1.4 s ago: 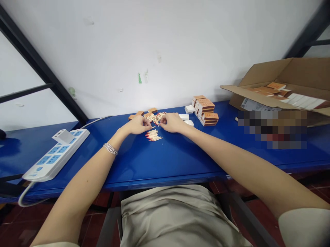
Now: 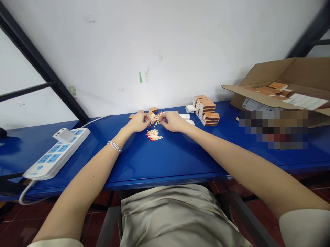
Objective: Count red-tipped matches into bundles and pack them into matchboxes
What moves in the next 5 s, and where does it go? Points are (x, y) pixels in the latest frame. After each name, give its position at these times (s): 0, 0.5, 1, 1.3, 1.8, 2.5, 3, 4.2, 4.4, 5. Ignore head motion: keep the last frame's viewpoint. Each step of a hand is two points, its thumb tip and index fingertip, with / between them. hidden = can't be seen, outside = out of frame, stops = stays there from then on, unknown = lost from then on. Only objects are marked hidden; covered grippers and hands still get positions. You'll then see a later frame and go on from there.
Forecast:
left hand: (150, 121)/(149, 123) (149, 123)/(149, 126) (149, 129)/(150, 131) (150, 130)/(151, 131) (150, 130)/(151, 131) (149, 128)/(145, 130) (149, 125)/(147, 126) (149, 130)/(151, 129) (149, 131)/(151, 130) (150, 133)/(151, 131)
right hand: (162, 122)/(161, 124) (160, 123)/(159, 123) (160, 124)/(159, 124) (157, 125)/(156, 126) (157, 125)/(157, 128) (157, 127)/(156, 129) (158, 125)/(153, 125) (157, 130)/(155, 133) (156, 130)/(155, 133) (160, 130)/(157, 131)

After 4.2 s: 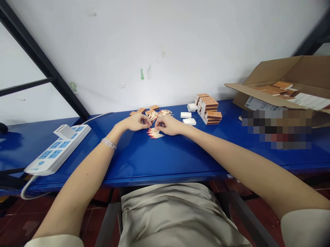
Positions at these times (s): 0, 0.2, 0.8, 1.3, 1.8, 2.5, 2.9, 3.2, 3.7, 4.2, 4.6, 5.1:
white matchbox tray: (189, 121) (189, 121) (189, 121) (189, 121) (189, 121) (189, 121) (189, 121) (189, 121) (189, 121) (189, 121) (188, 122) (171, 136)
left hand: (150, 128)/(151, 127) (149, 129)/(152, 128) (151, 131)/(152, 129) (152, 130)/(152, 129) (150, 129)/(150, 129) (150, 129)/(150, 129) (149, 129)/(150, 129) (149, 127)/(152, 128) (149, 128)/(152, 129) (157, 137)/(152, 131) (157, 138)/(154, 131) (159, 136)/(156, 133)
right hand: (158, 128)/(156, 131) (157, 128)/(156, 131) (161, 128)/(158, 129) (161, 124)/(160, 126) (155, 129)/(156, 129) (156, 129)/(155, 131) (156, 128)/(155, 129) (155, 123)/(152, 124) (154, 126)/(156, 121) (166, 117)/(166, 115) (190, 127)/(184, 118) (172, 144)/(164, 132)

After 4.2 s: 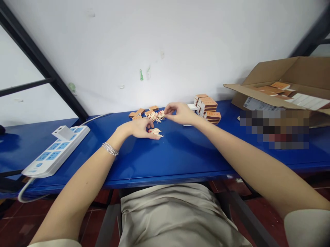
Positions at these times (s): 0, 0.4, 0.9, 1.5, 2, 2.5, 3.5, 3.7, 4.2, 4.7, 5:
bundle of red-tipped matches: (156, 132) (156, 132) (157, 133) (156, 132) (157, 131) (157, 130) (166, 135) (167, 138) stops
white matchbox tray: (188, 124) (188, 122) (171, 137) (169, 140) stops
left hand: (157, 138)/(152, 131) (157, 138)/(154, 132) (159, 137)/(156, 134) (157, 139)/(152, 134) (157, 136)/(154, 133) (156, 133)/(155, 133) (167, 139)/(161, 141) (166, 140)/(163, 141) (168, 140)/(165, 140) (165, 144)/(158, 138) (167, 147)/(157, 142)
right hand: (166, 117)/(166, 116) (190, 128)/(184, 119) (172, 144)/(164, 133) (157, 138)/(157, 132) (159, 136)/(157, 130) (158, 133)/(157, 131) (170, 141)/(170, 138) (176, 134)/(171, 133) (175, 150)/(172, 138) (177, 143)/(173, 136) (177, 138)/(174, 133)

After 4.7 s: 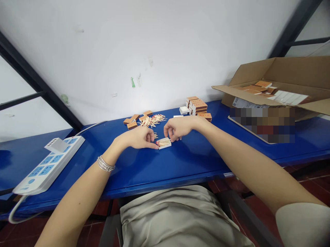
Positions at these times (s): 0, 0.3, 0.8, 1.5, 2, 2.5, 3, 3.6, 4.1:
bundle of red-tipped matches: (163, 142) (163, 143) (164, 143) (158, 146) stops
white matchbox tray: (164, 143) (164, 144) (164, 145) (158, 147) stops
left hand: (160, 149)/(153, 143) (163, 151)/(152, 148) (152, 143)/(148, 135) (152, 138)/(147, 138) (151, 137)/(148, 139) (154, 140)/(148, 142) (156, 146)/(150, 146) (152, 153)/(148, 148) (155, 157)/(149, 150)
right hand: (172, 147)/(168, 139) (171, 142)/(168, 137) (169, 148)/(163, 136) (152, 140)/(153, 137) (153, 136)/(155, 138) (155, 139)/(159, 141) (161, 146)/(159, 143) (158, 146)/(158, 146) (161, 147)/(159, 140)

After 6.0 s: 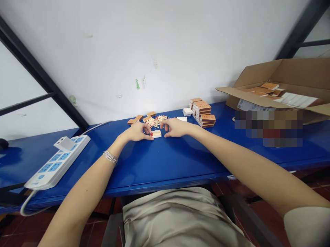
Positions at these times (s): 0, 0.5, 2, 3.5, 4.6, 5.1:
bundle of red-tipped matches: (156, 133) (157, 133) (158, 134) (158, 136) (159, 128) (159, 126)
white matchbox tray: (156, 134) (157, 134) (159, 134) (159, 137) (159, 129) (160, 127)
orange matchbox sleeve: hidden hidden hidden (136, 125) (149, 127) (149, 126)
left hand: (154, 140)/(150, 135) (156, 138)/(152, 132) (157, 140)/(153, 135) (141, 127)/(138, 125) (154, 133)/(150, 124) (153, 132)/(149, 122)
right hand: (166, 136)/(162, 130) (167, 128)/(166, 130) (162, 129)/(161, 128) (161, 142)/(160, 135) (160, 135)/(161, 127) (160, 134)/(161, 126)

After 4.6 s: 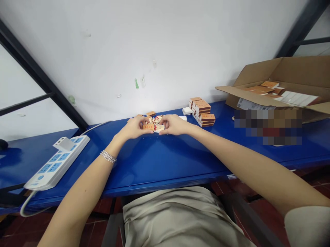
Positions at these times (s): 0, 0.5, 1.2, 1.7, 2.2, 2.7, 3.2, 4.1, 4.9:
white matchbox tray: (159, 128) (159, 127) (159, 127) (159, 129) (160, 130) (160, 130) (161, 133) (164, 132) (160, 131)
orange matchbox sleeve: (148, 127) (148, 125) (151, 126) (151, 126) (151, 127) (152, 128) (153, 130) (155, 129) (156, 129)
left hand: (153, 133)/(149, 124) (153, 132)/(148, 122) (154, 132)/(150, 122) (155, 132)/(149, 124) (156, 133)/(151, 125) (155, 133)/(151, 125) (156, 135)/(152, 127) (159, 135)/(155, 125) (157, 135)/(157, 123)
right hand: (160, 135)/(160, 127) (159, 134)/(160, 126) (157, 132)/(159, 124) (159, 127)/(158, 127) (159, 127)/(160, 129) (162, 127)/(163, 127) (161, 128)/(162, 130) (163, 129)/(165, 130) (161, 134)/(158, 125)

